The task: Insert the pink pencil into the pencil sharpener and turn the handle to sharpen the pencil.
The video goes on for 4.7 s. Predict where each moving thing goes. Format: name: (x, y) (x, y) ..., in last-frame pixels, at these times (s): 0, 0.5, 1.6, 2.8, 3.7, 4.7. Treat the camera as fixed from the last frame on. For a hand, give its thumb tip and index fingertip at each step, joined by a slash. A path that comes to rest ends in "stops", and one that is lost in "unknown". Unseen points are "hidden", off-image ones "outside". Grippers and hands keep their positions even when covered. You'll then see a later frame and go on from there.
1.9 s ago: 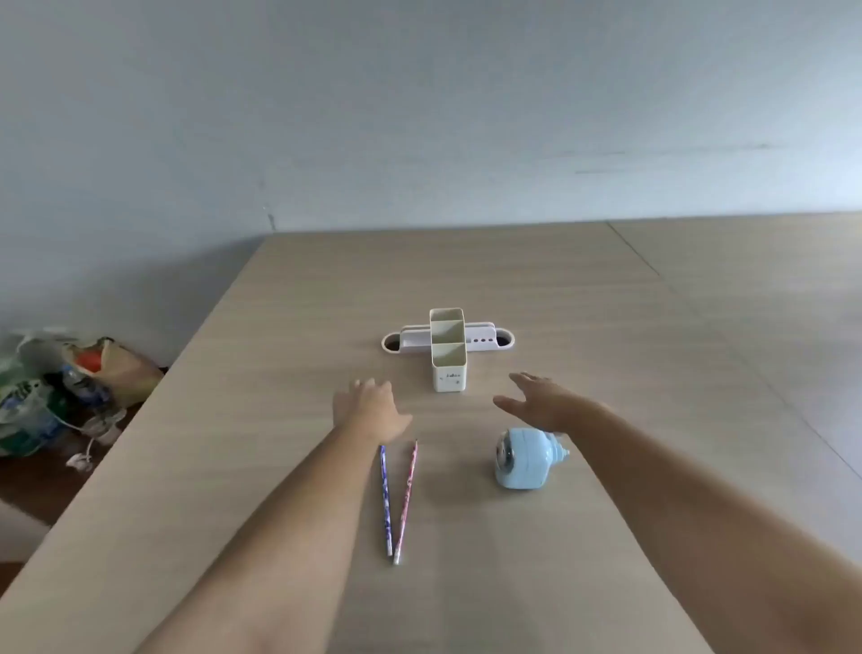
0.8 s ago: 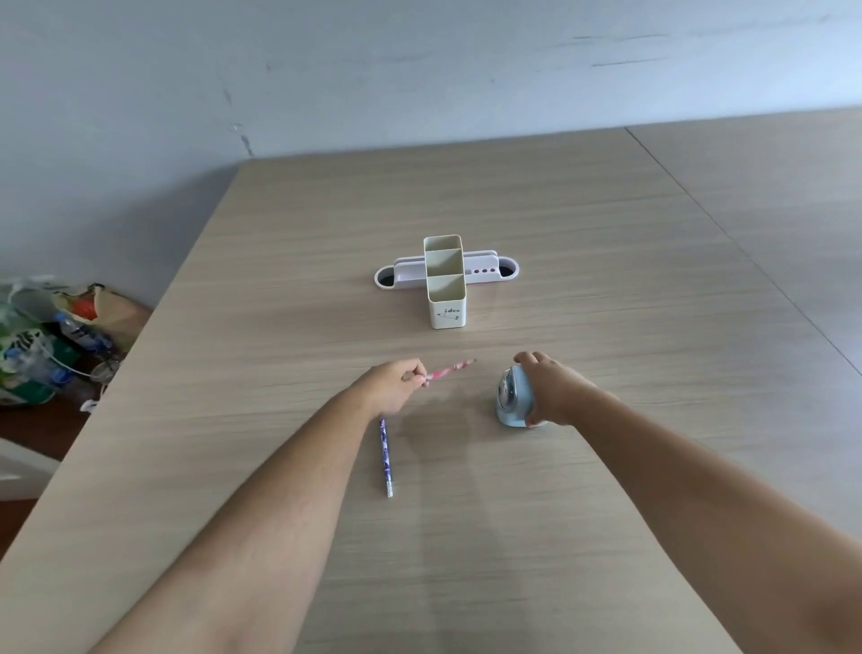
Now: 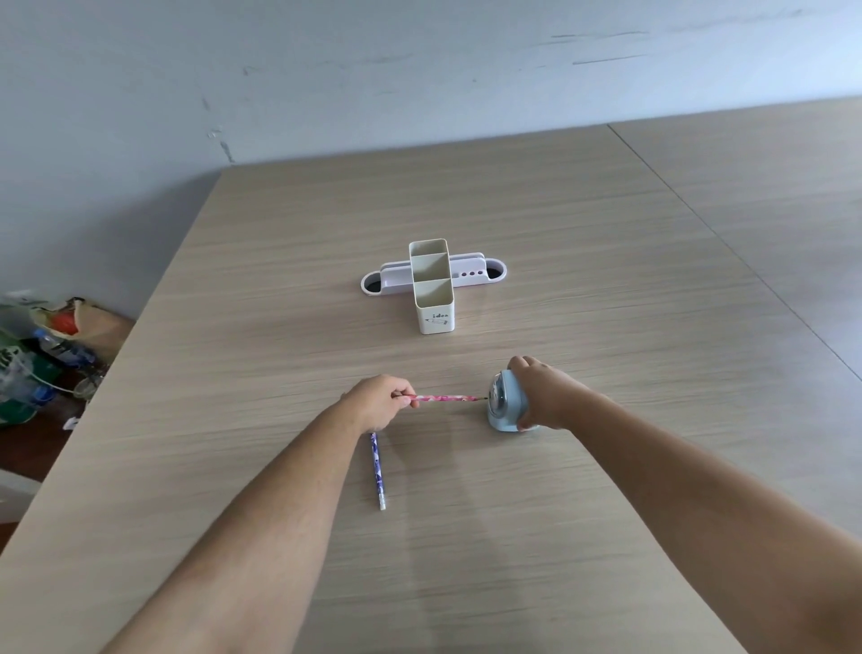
left hand: (407, 395)/(417, 407) (419, 398)/(425, 412) (501, 419)/(498, 376) (501, 414)/(495, 376) (505, 418)/(499, 380) (509, 420)/(504, 378)
right hand: (518, 429)/(515, 376) (502, 430)/(498, 379) (548, 375)/(539, 384) (535, 394)/(535, 398) (541, 409)/(539, 419) (548, 377)/(545, 392)

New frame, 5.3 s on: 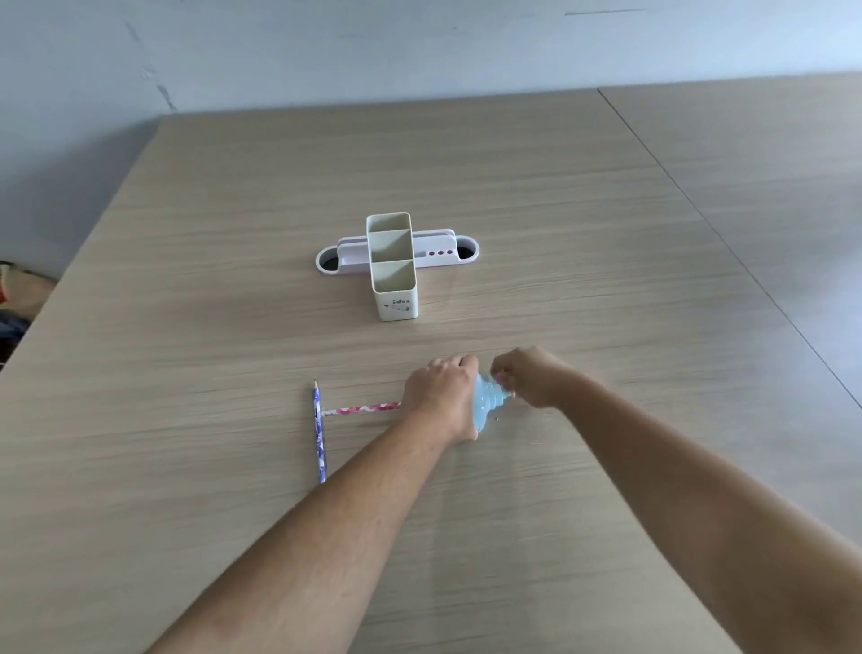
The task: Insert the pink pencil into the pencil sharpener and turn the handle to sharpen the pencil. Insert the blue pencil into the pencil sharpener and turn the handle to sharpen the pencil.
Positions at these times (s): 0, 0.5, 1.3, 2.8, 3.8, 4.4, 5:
pink patterned pencil: (381, 406) (381, 406) (381, 406) (270, 444) (288, 459) stops
blue patterned pencil: (321, 446) (321, 446) (321, 446) (321, 446) (346, 434) (353, 407) (382, 398)
light blue crank pencil sharpener: (480, 401) (479, 400) (480, 401) (451, 401) stops
left hand: (473, 426)/(467, 376) (472, 422)/(468, 375) (474, 431)/(467, 378) (280, 440)/(266, 448) (345, 439)/(339, 452) (325, 408)/(329, 420) (364, 399)/(373, 415)
right hand: (510, 375)/(500, 386) (504, 377)/(498, 394) (511, 428)/(509, 441) (447, 411)/(428, 365) (441, 412)/(422, 364) (446, 416)/(431, 356) (444, 417)/(431, 360)

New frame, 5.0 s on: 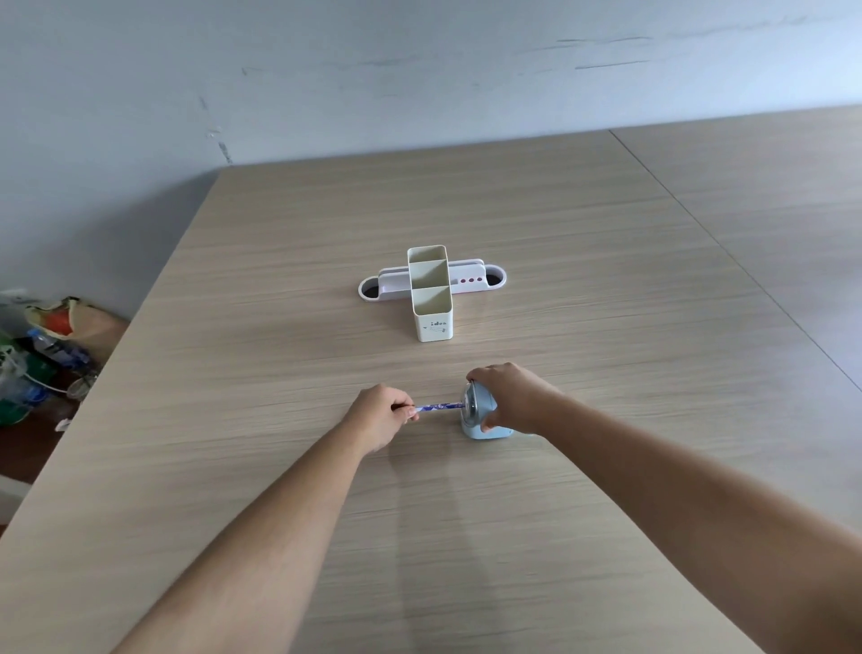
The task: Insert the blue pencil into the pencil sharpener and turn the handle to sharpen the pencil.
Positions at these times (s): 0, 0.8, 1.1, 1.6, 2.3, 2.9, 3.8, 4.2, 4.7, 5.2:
light blue crank pencil sharpener: (485, 411) (510, 406) (513, 409) stops
left hand: (410, 410)/(418, 424) (504, 432)/(494, 383) (505, 436)/(501, 383) stops
right hand: (484, 424)/(470, 374) (546, 434)/(544, 446) (539, 374)/(537, 385) (538, 388)/(533, 394) (557, 417)/(552, 431) (538, 365)/(531, 372) (542, 373)/(537, 387) (551, 380)/(551, 396) stops

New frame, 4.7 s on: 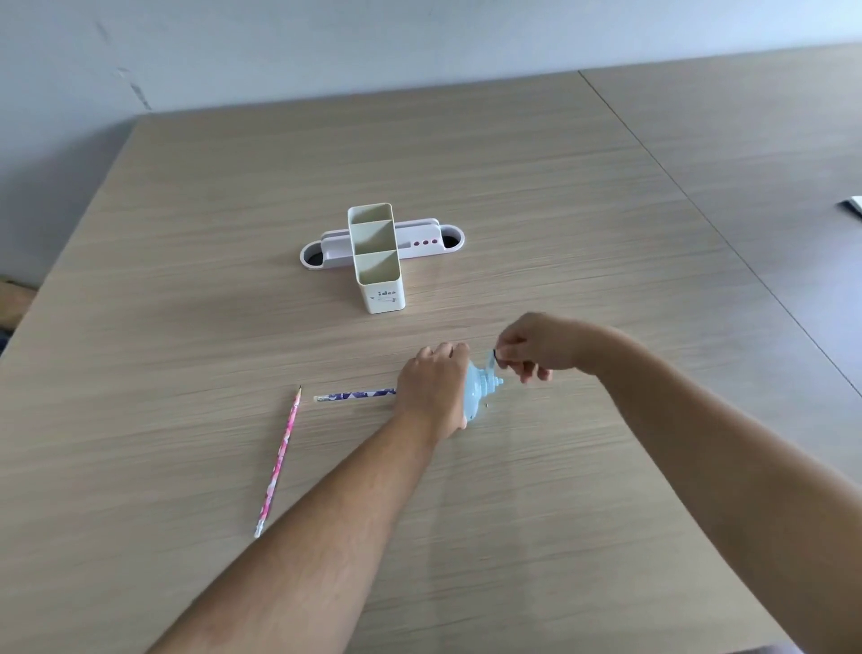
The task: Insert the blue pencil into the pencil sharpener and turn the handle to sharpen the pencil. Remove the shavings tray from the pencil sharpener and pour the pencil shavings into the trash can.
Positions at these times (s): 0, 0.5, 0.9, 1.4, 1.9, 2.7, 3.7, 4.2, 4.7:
blue patterned pencil: (373, 394) (373, 394) (373, 394) (393, 391) (407, 389) (334, 452) (341, 407) stops
light blue crank pencil sharpener: (471, 388) (471, 389) (473, 389) (454, 391) (444, 396) (428, 390) (439, 386) stops
left hand: (459, 419)/(458, 359) (458, 417)/(459, 358) (460, 419)/(457, 359) (435, 426)/(427, 339) (380, 385)/(380, 383) (327, 462)/(311, 459) (432, 408)/(428, 358) stops
right hand: (502, 354)/(505, 371) (502, 348)/(504, 364) (504, 413)/(511, 429) (497, 384)/(497, 353) (436, 412)/(425, 355) (423, 406)/(413, 352) (489, 408)/(469, 389) (458, 426)/(446, 369) (528, 415)/(517, 362)

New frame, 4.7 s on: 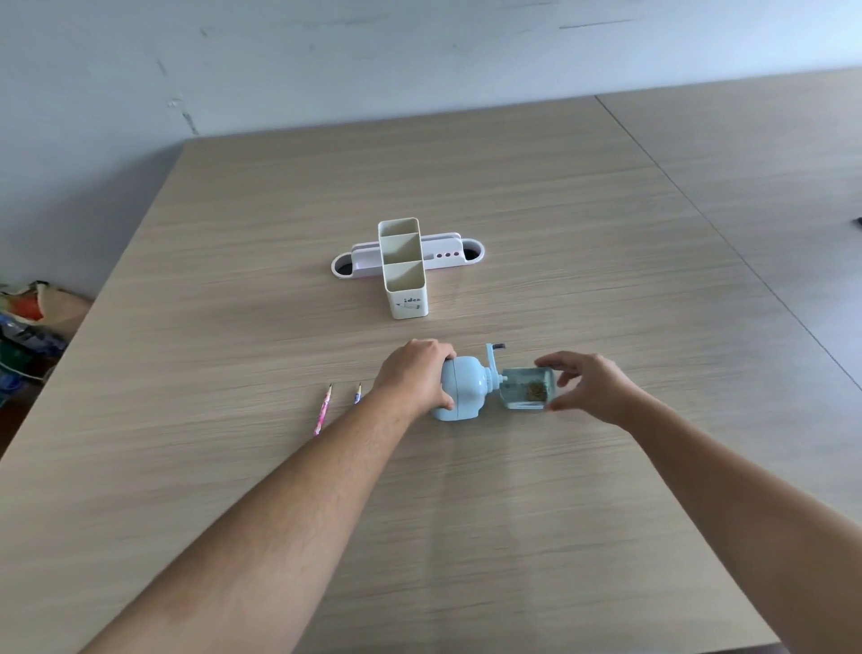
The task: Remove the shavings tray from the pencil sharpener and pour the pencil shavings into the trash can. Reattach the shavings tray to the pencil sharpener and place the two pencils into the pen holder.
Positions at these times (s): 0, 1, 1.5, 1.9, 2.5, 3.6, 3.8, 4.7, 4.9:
light blue crank pencil sharpener: (462, 387) (451, 418) stops
translucent blue shavings tray: (527, 388) outside outside outside outside outside outside (411, 393) (513, 374)
left hand: (450, 405)/(451, 358) outside outside outside outside outside outside (398, 441)/(391, 382) (485, 414)/(466, 343)
right hand: (545, 415)/(534, 366) outside outside outside outside outside outside (439, 440)/(421, 371) (539, 406)/(525, 356)

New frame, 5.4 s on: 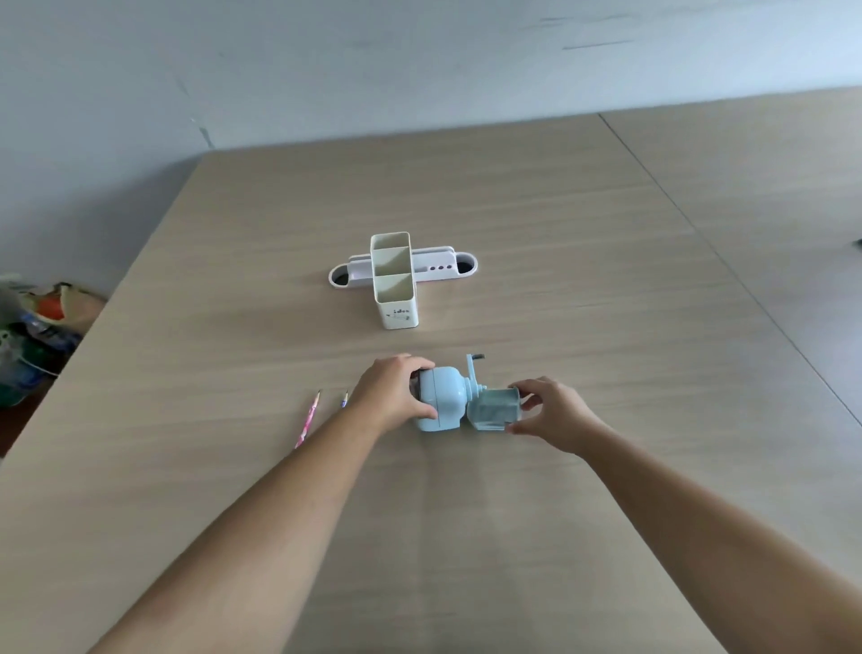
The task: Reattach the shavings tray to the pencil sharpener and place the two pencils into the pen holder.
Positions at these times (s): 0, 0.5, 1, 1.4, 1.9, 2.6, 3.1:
pink patterned pencil: (300, 440) (300, 440) (300, 440) (300, 440) (284, 451) (310, 253) (360, 253)
blue patterned pencil: (345, 402) (345, 402) (345, 402) (345, 402) (344, 459) (421, 232) (420, 271)
left hand: (437, 418)/(434, 368) (434, 419)/(432, 366) (435, 413)/(430, 341) (277, 399)/(286, 402) (299, 446)/(292, 454) (327, 262)/(326, 269) (372, 273)/(370, 277)
right hand: (506, 431)/(506, 394) (476, 437)/(465, 414) (542, 371)/(514, 363) (368, 391)/(349, 401) (337, 433)/(346, 435) (411, 216)/(411, 226) (413, 268)/(413, 274)

